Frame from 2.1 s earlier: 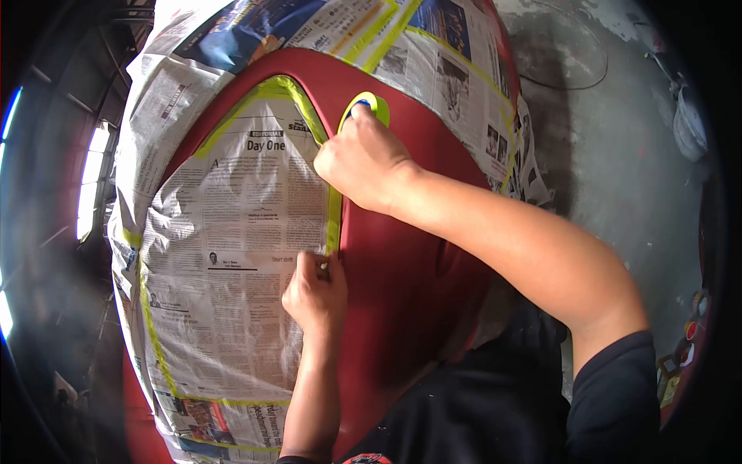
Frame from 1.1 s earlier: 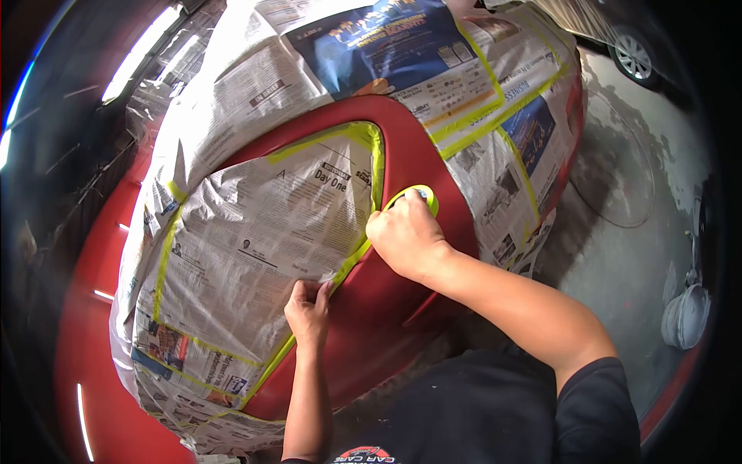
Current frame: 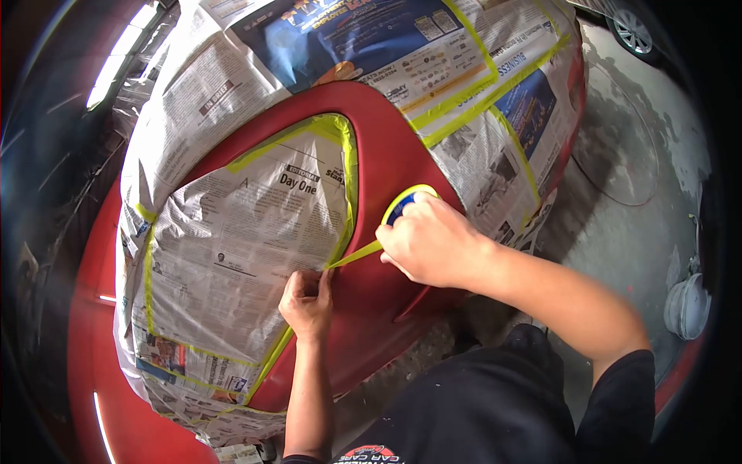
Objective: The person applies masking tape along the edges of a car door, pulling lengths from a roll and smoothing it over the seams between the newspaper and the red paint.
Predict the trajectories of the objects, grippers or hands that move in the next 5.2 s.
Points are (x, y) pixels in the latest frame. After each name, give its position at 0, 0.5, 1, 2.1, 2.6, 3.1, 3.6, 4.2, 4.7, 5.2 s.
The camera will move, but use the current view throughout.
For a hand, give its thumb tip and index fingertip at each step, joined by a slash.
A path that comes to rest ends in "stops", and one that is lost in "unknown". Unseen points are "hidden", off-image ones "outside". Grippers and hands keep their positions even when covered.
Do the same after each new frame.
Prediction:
yellow masking tape roll: (409, 209) (408, 171) (401, 170) (400, 171) (403, 179) (382, 299) (428, 133) stops
left hand: (326, 270)/(318, 281) (328, 270)/(320, 281) (328, 265)/(321, 274) (328, 268)/(318, 279) (337, 256)/(326, 268) (336, 254)/(328, 265) (337, 254)/(329, 266) (337, 252)/(330, 263) (342, 249)/(334, 260) (345, 243)/(340, 254)
right hand: (387, 256)/(401, 243) (374, 215)/(375, 216) (372, 217)/(372, 216) (373, 220)/(375, 219) (377, 229)/(382, 223) (368, 352)/(380, 323) (407, 185)/(410, 181) (391, 180)/(391, 176) stops

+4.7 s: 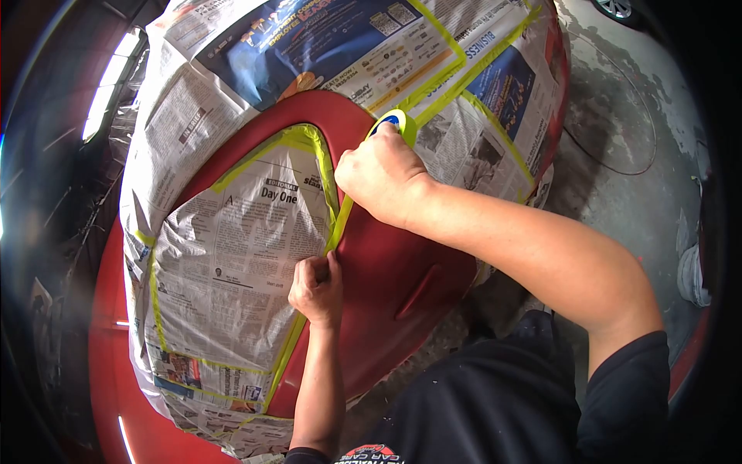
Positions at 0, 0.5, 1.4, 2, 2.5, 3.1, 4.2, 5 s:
yellow masking tape roll: (393, 128) (391, 125) (384, 120) (380, 122) (380, 122) (373, 128) (350, 129) (377, 124)
right hand: (364, 178)/(365, 174) (361, 179)/(362, 177) (352, 178)/(353, 177) (350, 176)/(352, 175) (348, 177)/(351, 177) (339, 176)/(343, 176) (327, 198)/(331, 195) (340, 175)/(345, 178)

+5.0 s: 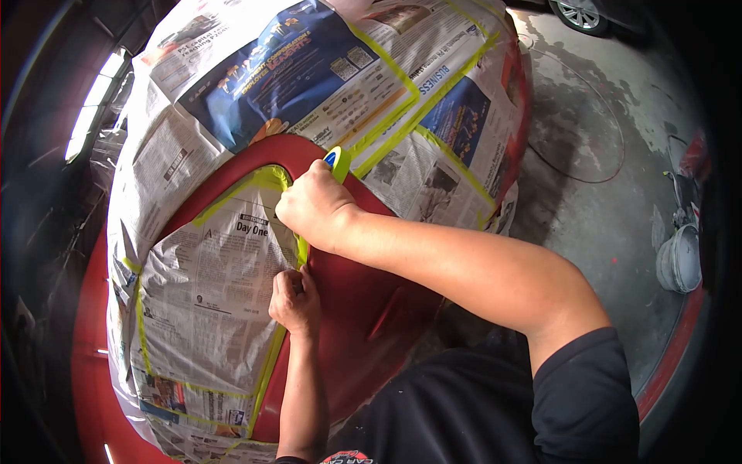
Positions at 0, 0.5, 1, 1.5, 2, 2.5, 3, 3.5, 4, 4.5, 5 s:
yellow masking tape roll: (335, 164) (331, 163) (322, 146) (312, 128) (321, 133) (306, 134) (317, 132) stops
left hand: (303, 267)/(298, 278) (303, 261)/(298, 271) (296, 265)/(293, 269) (302, 257)/(296, 271) (303, 253)/(298, 268) (301, 247)/(297, 262) unknown
right hand: (304, 211)/(308, 213) (300, 213)/(302, 211) (292, 270)/(291, 259) (293, 191)/(294, 186) (294, 189)/(296, 187) (284, 192)/(285, 189) (291, 188)/(292, 185) (287, 186)/(289, 184) stops

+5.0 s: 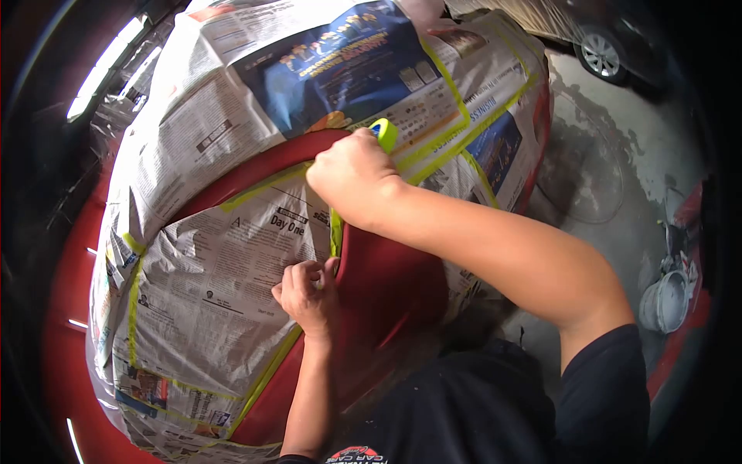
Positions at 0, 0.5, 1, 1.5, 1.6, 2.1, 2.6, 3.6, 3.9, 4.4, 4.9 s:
yellow masking tape roll: (381, 136) (369, 137) (371, 117) (345, 73) (348, 75) (349, 78) (341, 75) (333, 79) (349, 84) (356, 83) (295, 63)
left hand: (331, 258)/(315, 268) (331, 231)/(323, 237) (334, 226)/(326, 238) (334, 223)/(329, 237) (335, 224)/(330, 237) (338, 213)/(331, 227) (336, 209)/(331, 222) (337, 184)/(333, 198) stops
right hand: (338, 185)/(341, 185) (338, 210)/(343, 199) (379, 176)/(386, 155) (346, 121)/(353, 120) (348, 121)/(355, 121) (348, 122)/(355, 122) (342, 126)/(348, 125) (343, 128)/(346, 125) (359, 140)/(365, 135) (384, 127)/(388, 121) (315, 105)/(322, 98)

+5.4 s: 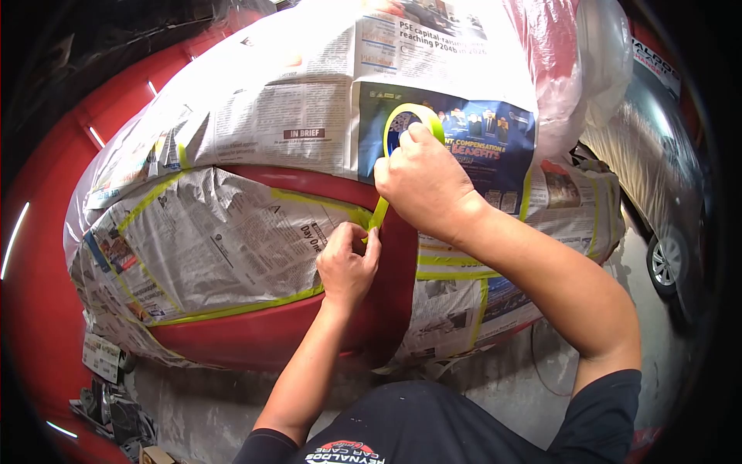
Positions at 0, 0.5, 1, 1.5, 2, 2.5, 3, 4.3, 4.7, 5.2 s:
yellow masking tape roll: (413, 132) (391, 128) (485, 165) (564, 210) (556, 284) (549, 332) (418, 359) (206, 435) (196, 450) outside
left hand: (372, 231)/(361, 238) (374, 228)/(363, 238) (372, 226)/(363, 235) (377, 234)/(371, 232) (370, 245)/(366, 244) (342, 273)/(338, 272) (293, 386)/(289, 391) (190, 439)/(192, 434) (188, 455)/(186, 444) outside
right hand: (398, 181)/(407, 180) (384, 183)/(391, 179) outside (547, 224)/(556, 233) (550, 293)/(556, 303) (551, 335)/(553, 344) (467, 365)/(427, 374) (203, 443)/(213, 438) (195, 460)/(204, 458) outside

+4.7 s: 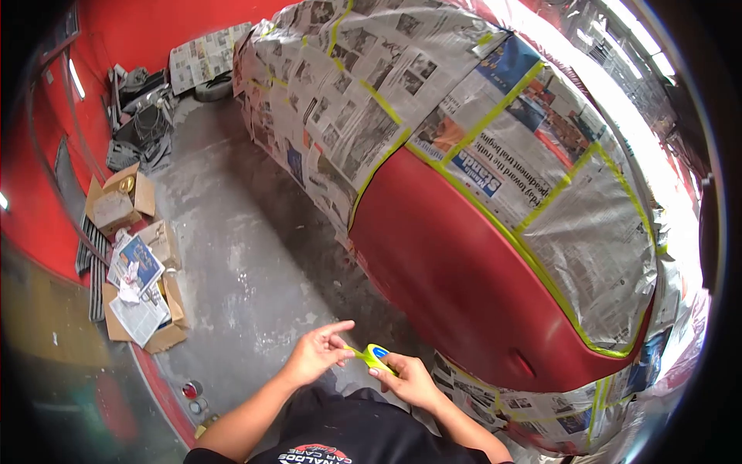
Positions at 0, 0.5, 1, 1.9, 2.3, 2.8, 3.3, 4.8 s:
yellow masking tape roll: (379, 358) (374, 393) (376, 404) (371, 391) stops
left hand: (350, 352)/(352, 329) (291, 367)/(288, 364) (308, 418)/(306, 415) (309, 414)/(309, 412) (308, 410)/(309, 408) (309, 409)/(308, 408) (310, 411)/(310, 410) (310, 403)/(295, 394)
right hand: (370, 371)/(376, 372) (366, 403)/(373, 403) (374, 421)/(375, 415) (364, 406)/(370, 403) (365, 404)/(371, 402) (364, 400)/(372, 400) (366, 407)/(373, 405) (367, 411)/(370, 407)

